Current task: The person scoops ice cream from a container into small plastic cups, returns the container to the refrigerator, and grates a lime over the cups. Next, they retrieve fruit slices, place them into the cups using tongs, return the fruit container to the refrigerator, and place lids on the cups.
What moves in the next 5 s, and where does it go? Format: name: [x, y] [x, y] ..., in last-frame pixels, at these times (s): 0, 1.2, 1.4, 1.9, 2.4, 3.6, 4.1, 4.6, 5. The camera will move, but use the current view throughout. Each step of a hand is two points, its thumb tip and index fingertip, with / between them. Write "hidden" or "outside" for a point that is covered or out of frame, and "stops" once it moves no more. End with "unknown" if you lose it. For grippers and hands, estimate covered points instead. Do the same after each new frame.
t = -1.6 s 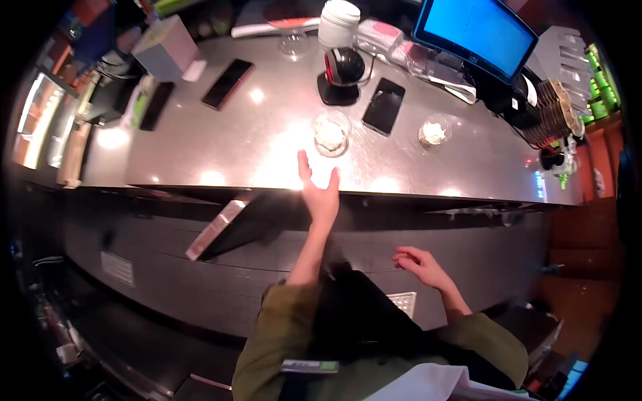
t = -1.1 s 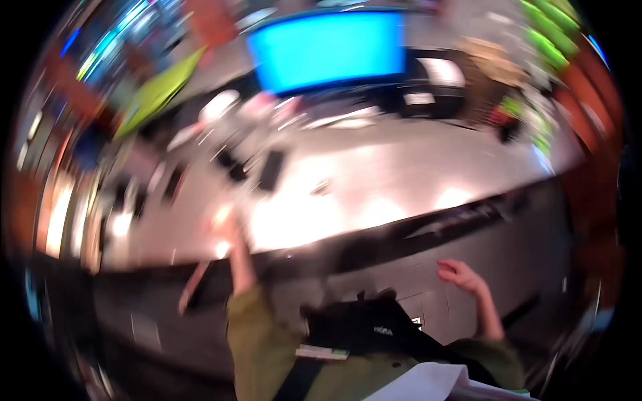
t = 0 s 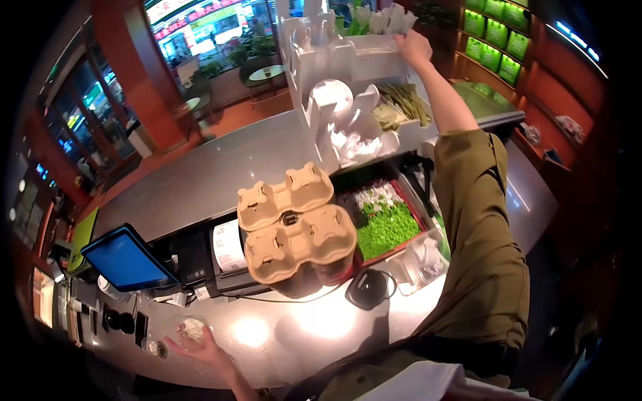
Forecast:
clear plastic cup of ice cream: [192, 331] [257, 348] [257, 348] [255, 346] [252, 341] [229, 327] hidden hidden hidden
small clear plastic cup lid: hidden [249, 349] [253, 346] [251, 342] [250, 338] [226, 326] hidden hidden hidden
left hand: [203, 331]/[166, 335] [254, 357]/[252, 347] [251, 356]/[252, 346] [245, 344]/[249, 338] [238, 344]/[241, 338] [239, 326]/[217, 333] [228, 358]/[209, 350] [222, 360]/[206, 352] [235, 357]/[213, 348]
right hand: [397, 37]/[406, 38] [261, 358]/[257, 350] [257, 355]/[251, 344] [253, 353]/[240, 335] [276, 316]/[261, 301] [251, 369]/[224, 357] [222, 368]/[206, 349] [219, 372]/[208, 355] [218, 367]/[213, 355]

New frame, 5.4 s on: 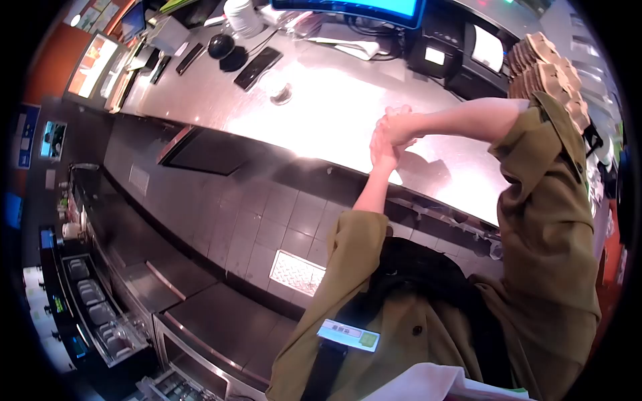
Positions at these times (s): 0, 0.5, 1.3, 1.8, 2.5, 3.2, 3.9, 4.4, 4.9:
clear plastic fruit container: hidden hidden hidden hidden hidden hidden hidden [257, 143] [231, 196]
clear rectangular container lid: hidden hidden hidden hidden hidden hidden hidden [251, 140] [230, 192]
black tongs: hidden hidden hidden hidden hidden hidden hidden [260, 139] [240, 185]
left hand: [409, 141]/[397, 120] [416, 144]/[383, 108] [294, 257]/[285, 252] [278, 253]/[270, 251] [274, 224]/[273, 223] [274, 219]/[273, 217] [274, 223]/[273, 220] [270, 228]/[269, 225] [250, 230]/[254, 229]
right hand: [396, 144]/[388, 125] [442, 146]/[450, 111] [315, 214]/[315, 196] [278, 183]/[278, 165] [276, 115]/[277, 114] [266, 94]/[266, 94] [265, 108]/[265, 108] [257, 152]/[258, 152] [238, 199]/[241, 200]

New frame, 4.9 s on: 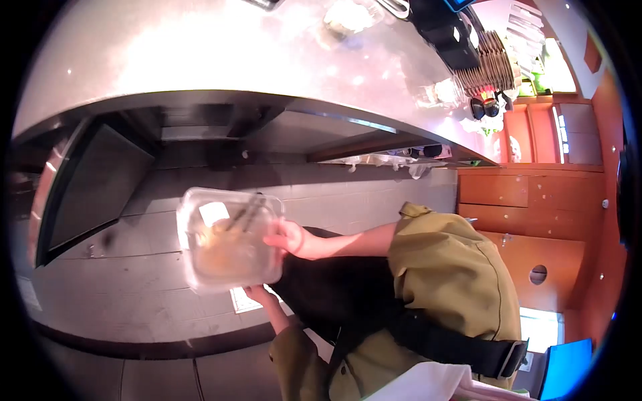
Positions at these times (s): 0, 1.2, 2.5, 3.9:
clear plastic fruit container: [232, 243] [427, 64] stops
clear rectangular container lid: [231, 236] [473, 50] [351, 104] [339, 114]
black tongs: [247, 213] hidden [445, 60] [456, 53]
left hand: [245, 276]/[243, 272] [470, 31]/[461, 25] [270, 17]/[261, 20] [243, 33]/[243, 37]
right hand: [267, 238]/[264, 237] [484, 81]/[475, 83] [464, 68]/[463, 67] [476, 60]/[475, 62]

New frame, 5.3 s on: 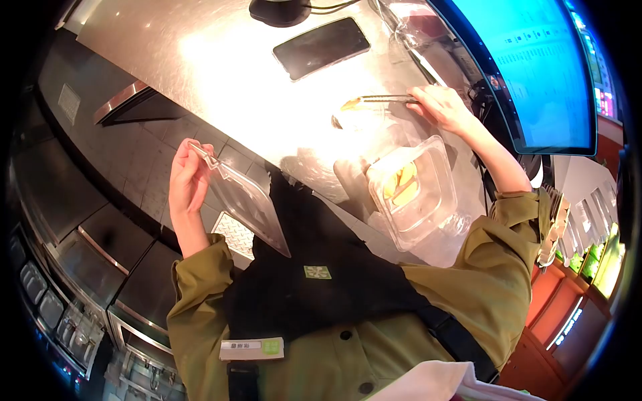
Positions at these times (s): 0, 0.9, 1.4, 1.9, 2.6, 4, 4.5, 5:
clear rectangular container lid: [244, 203] [244, 207] [265, 202] [252, 204] [244, 210] [265, 211] [264, 206] [382, 230]
black tongs: [386, 98] [398, 98] [431, 130] [437, 199] [434, 200] [472, 256] [465, 250] [488, 257]
left hand: [190, 150]/[197, 146] [188, 157]/[195, 154] [212, 135]/[225, 126] [206, 153]/[221, 145] [206, 154]/[220, 146] [228, 144]/[246, 145] [227, 141]/[244, 141] [336, 171]/[341, 168]
right hand: [416, 107]/[413, 93] [429, 103]/[424, 82] [455, 147]/[463, 140] [448, 215]/[450, 212] [446, 200]/[453, 200] [468, 271]/[474, 270] [461, 266]/[468, 265] [478, 275]/[484, 264]

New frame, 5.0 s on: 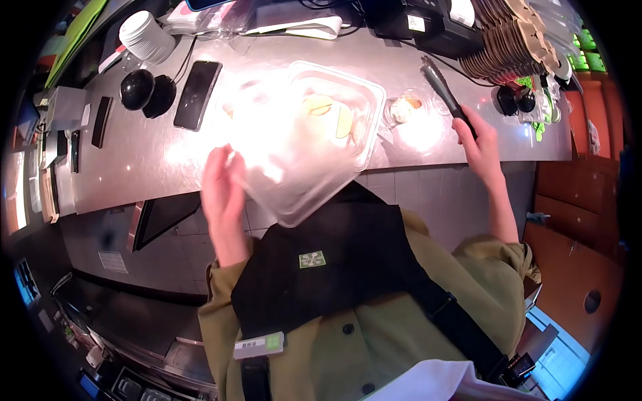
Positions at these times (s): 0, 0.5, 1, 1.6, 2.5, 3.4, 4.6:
clear plastic fruit container: [336, 115] [336, 115] [336, 115] [336, 115] [336, 115] [336, 115] [321, 151]
clear rectangular container lid: [296, 160] [330, 114] [335, 112] [230, 190] [304, 125] [291, 114] [319, 155]
black tongs: [445, 94] [412, 87] [383, 72] [341, 129] [358, 129] [358, 129] [331, 108]
left hand: [217, 153]/[223, 148] [278, 136]/[268, 145] [291, 132]/[267, 135] [189, 231]/[178, 225] [285, 157]/[256, 154] [243, 110]/[239, 82] [289, 125]/[271, 120]
right hand: [460, 122]/[459, 107] [427, 118]/[421, 104] [400, 97]/[402, 74] [366, 140]/[363, 116] [347, 74]/[354, 67] [371, 113]/[386, 93] [363, 94]/[357, 85]

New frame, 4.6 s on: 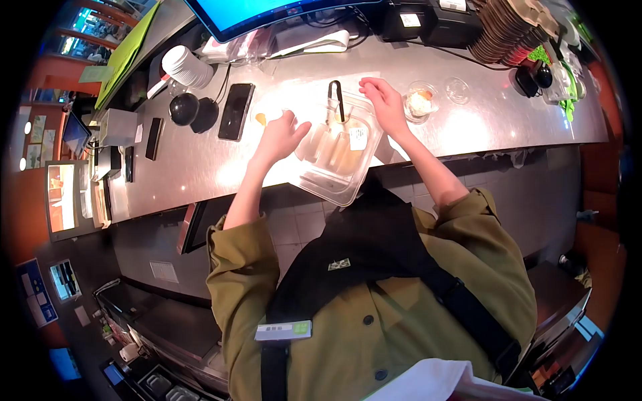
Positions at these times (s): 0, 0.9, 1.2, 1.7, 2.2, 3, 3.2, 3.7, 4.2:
clear plastic fruit container: [339, 145] [341, 138] [340, 179] [270, 255] [273, 207] hidden hidden hidden hidden
clear rectangular container lid: [336, 148] [341, 135] [342, 175] [272, 253] [277, 204] hidden hidden hidden hidden
black tongs: [336, 104] [328, 98] [321, 134] [265, 238] [267, 190] hidden hidden hidden hidden
left hand: [307, 124]/[294, 123] [308, 127]/[307, 135] [305, 172]/[310, 184] [259, 258]/[262, 268] [266, 218]/[267, 217] [294, 225]/[294, 223] [306, 233]/[305, 231] [309, 233]/[309, 231] [279, 232]/[279, 229]
right hand: [365, 89]/[361, 84] [369, 99]/[374, 92] [364, 147]/[365, 135] [283, 240]/[286, 239] [289, 188]/[291, 187] [258, 122]/[256, 122] [260, 120]/[258, 120] [273, 138]/[271, 140] [283, 141]/[287, 142]

